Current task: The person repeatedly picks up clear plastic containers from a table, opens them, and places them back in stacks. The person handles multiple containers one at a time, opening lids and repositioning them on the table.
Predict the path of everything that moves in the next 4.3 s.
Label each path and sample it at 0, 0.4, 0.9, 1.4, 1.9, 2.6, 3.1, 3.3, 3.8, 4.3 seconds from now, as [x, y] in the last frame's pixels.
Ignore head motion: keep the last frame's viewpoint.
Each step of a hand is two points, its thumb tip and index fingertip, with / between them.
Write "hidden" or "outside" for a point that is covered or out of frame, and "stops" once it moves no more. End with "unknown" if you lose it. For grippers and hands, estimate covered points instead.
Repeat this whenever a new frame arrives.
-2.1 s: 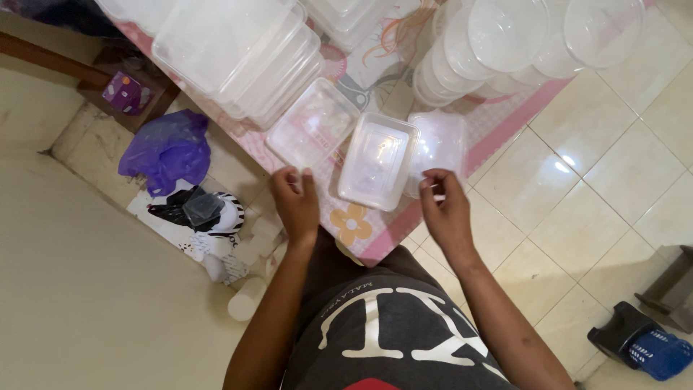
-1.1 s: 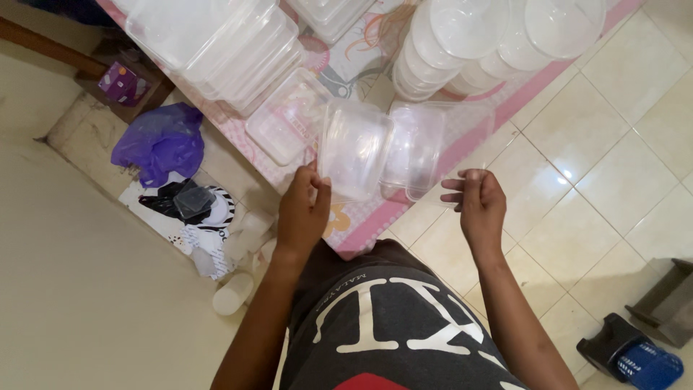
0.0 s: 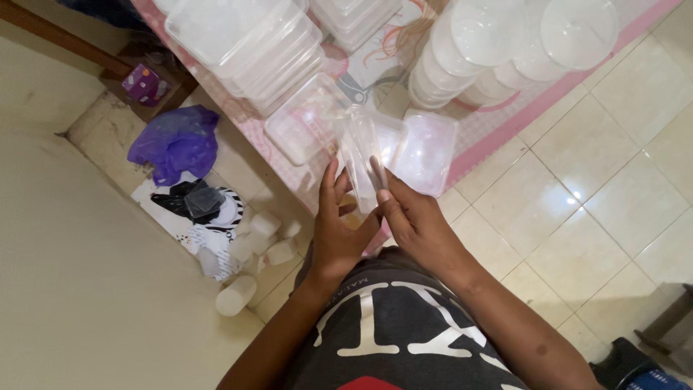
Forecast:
clear rectangular plastic container: [355, 160] [343, 171] [340, 172] [343, 178] [383, 211] [379, 208] [385, 193] [380, 198] [351, 179] [339, 126]
clear rectangular plastic lid: [367, 157] [356, 168] [347, 171] [353, 179] [387, 208] [380, 207] [384, 191] [379, 196] [351, 177] [339, 123]
left hand: [378, 215]/[334, 160] [357, 216]/[323, 168] [332, 214]/[312, 171] [356, 242]/[321, 178] [361, 249]/[348, 193] [335, 210]/[337, 194] [350, 236]/[343, 212] [352, 238]/[349, 214] [333, 216]/[332, 201] [330, 165]/[324, 178]
right hand: [381, 195]/[374, 162] [369, 200]/[362, 169] [360, 195]/[366, 166] [370, 203]/[357, 177] [430, 173]/[414, 148] [426, 154]/[398, 149] [431, 144]/[401, 152] [429, 146]/[396, 158] [416, 153]/[418, 126] [437, 190]/[436, 169]

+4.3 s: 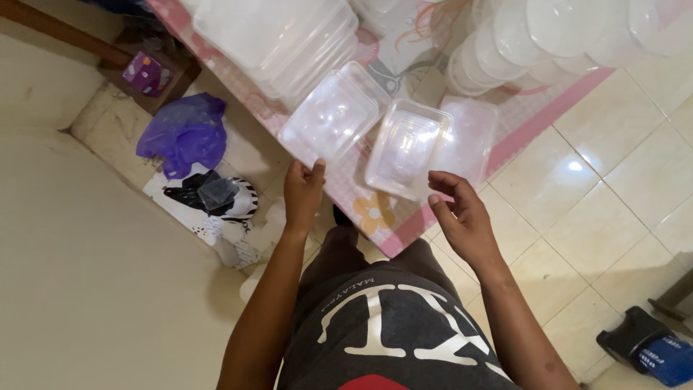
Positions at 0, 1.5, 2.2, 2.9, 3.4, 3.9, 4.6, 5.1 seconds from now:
clear rectangular plastic container: [332, 117] [313, 98] stops
clear rectangular plastic lid: [332, 114] [313, 95] stops
clear rectangular plastic container: [408, 148] [411, 137] [414, 145] [368, 140] [378, 179] [439, 252] [453, 217] [416, 216]
clear rectangular plastic lid: [468, 140] [439, 144] [444, 147] [428, 153] [407, 172] [438, 237] [439, 206] [408, 206]
left hand: [322, 161]/[315, 173] [343, 155]/[334, 158] [359, 169]/[352, 164] [358, 187]/[345, 148] [379, 250]/[373, 159] [387, 247]/[400, 188] [386, 227]/[387, 197] [365, 229]/[359, 197]
right hand: [432, 197]/[432, 175] [444, 167]/[455, 171] [463, 167]/[466, 170] [427, 185]/[441, 183] [395, 196]/[427, 153] [491, 184]/[465, 154] [488, 151]/[446, 157] [461, 150]/[417, 170]

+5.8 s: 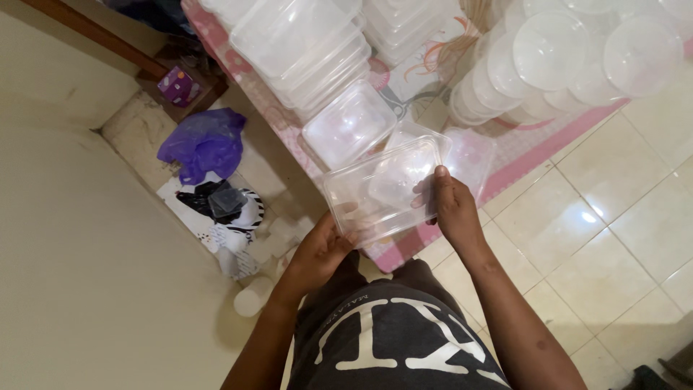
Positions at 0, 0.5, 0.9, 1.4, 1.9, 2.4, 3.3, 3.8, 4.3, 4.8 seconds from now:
clear rectangular plastic container: [386, 192] [381, 189] [378, 170] [387, 164] [394, 179] [384, 204] [385, 199] [349, 164] [334, 112] [365, 104]
clear rectangular plastic lid: [386, 190] [382, 187] [379, 167] [387, 161] [394, 177] [384, 202] [384, 197] [348, 161] [334, 108] [366, 101]
clear rectangular plastic lid: [469, 160] [469, 160] [469, 160] [469, 160] [469, 160] [469, 160] [469, 160] [469, 160] [469, 160] [456, 155]
left hand: [356, 237]/[355, 207] [350, 237]/[346, 198] [327, 191]/[328, 168] [359, 197]/[342, 163] [342, 203]/[351, 188] [323, 186]/[338, 179] [333, 206]/[340, 191] [322, 190]/[314, 171] [312, 143]/[301, 141] [338, 168]/[327, 162]
right hand: [445, 167]/[417, 194] [435, 168]/[413, 175] [415, 189]/[404, 177] [416, 197]/[409, 177] [433, 197]/[419, 186] [432, 201]/[414, 184] [438, 132]/[412, 158] [405, 119]/[399, 114] [415, 160]/[422, 141] [455, 185]/[481, 183]

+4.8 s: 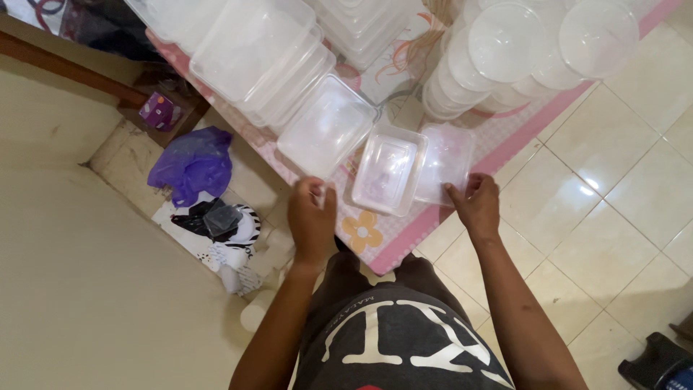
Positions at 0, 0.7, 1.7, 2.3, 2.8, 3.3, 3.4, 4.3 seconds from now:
clear rectangular plastic container: [388, 169] [404, 170] [416, 174] [418, 172] [426, 178] [462, 207] [461, 200] [509, 225]
clear rectangular plastic lid: [444, 164] [478, 171] [472, 166] [476, 166] [489, 174] [492, 201] [483, 203] [527, 228]
left hand: [331, 189]/[319, 185] [363, 192]/[360, 194] [377, 204]/[371, 205] [373, 204]/[365, 202] [426, 241]/[408, 181] [461, 274]/[428, 190] [463, 264]/[430, 187] [465, 252]/[451, 183]
right hand: [449, 187]/[474, 181] [484, 192]/[480, 196] [501, 176]/[503, 179] [498, 186]/[505, 188] [447, 216]/[471, 182] [466, 229]/[478, 188] [469, 227]/[474, 188] [545, 165]/[508, 153]

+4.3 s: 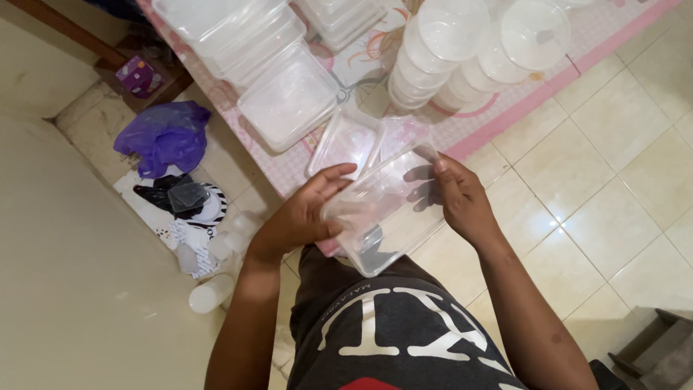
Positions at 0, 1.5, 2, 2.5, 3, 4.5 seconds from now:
clear rectangular plastic container: [388, 210] [381, 164] [401, 163] [408, 162] [414, 170] [298, 100]
clear rectangular plastic lid: [390, 209] [381, 160] [401, 159] [408, 159] [414, 167] [298, 97]
left hand: [339, 230]/[351, 169] [343, 203]/[323, 155] [339, 194]/[340, 158] [346, 192]/[347, 154] [351, 198]/[349, 165] [292, 148]/[282, 145]
right hand: [440, 161]/[418, 150] [436, 155]/[439, 126] [451, 159]/[467, 126] [455, 161]/[466, 130] [467, 160]/[470, 133] [345, 104]/[353, 90]

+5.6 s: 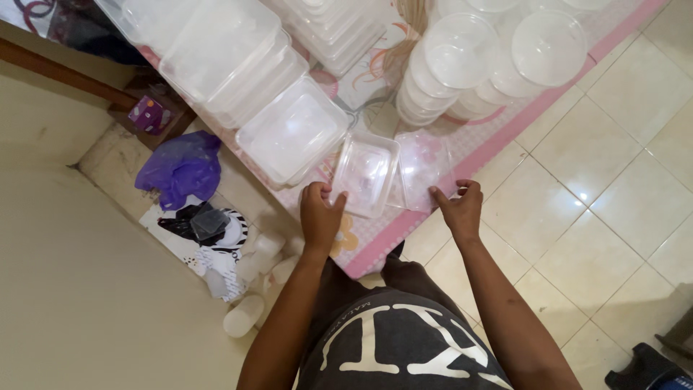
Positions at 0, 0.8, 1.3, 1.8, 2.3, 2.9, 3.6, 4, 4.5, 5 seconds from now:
clear rectangular plastic container: [364, 174] [386, 191] [414, 208] [426, 206] [445, 213] [442, 242] [450, 221] [448, 212] [391, 209] [274, 159]
clear rectangular plastic lid: [424, 171] [421, 183] [415, 193] [410, 195] [421, 202] [425, 235] [428, 214] [427, 202] [388, 194] [309, 156]
left hand: [344, 195]/[330, 191] [362, 216]/[354, 219] [399, 230]/[389, 211] [404, 232]/[382, 195] [430, 269]/[383, 194] [395, 265]/[395, 206] [387, 235]/[389, 220] [381, 231]/[386, 209] [341, 221]/[346, 202] [279, 199]/[287, 189]
right hand: [432, 191]/[461, 185] [438, 222]/[441, 192] [413, 231]/[420, 187] [402, 242]/[415, 192] [439, 224]/[416, 179] [439, 194]/[455, 156] [481, 178]/[461, 162] [495, 156]/[455, 154] [457, 140]/[417, 136] [359, 121]/[353, 139]

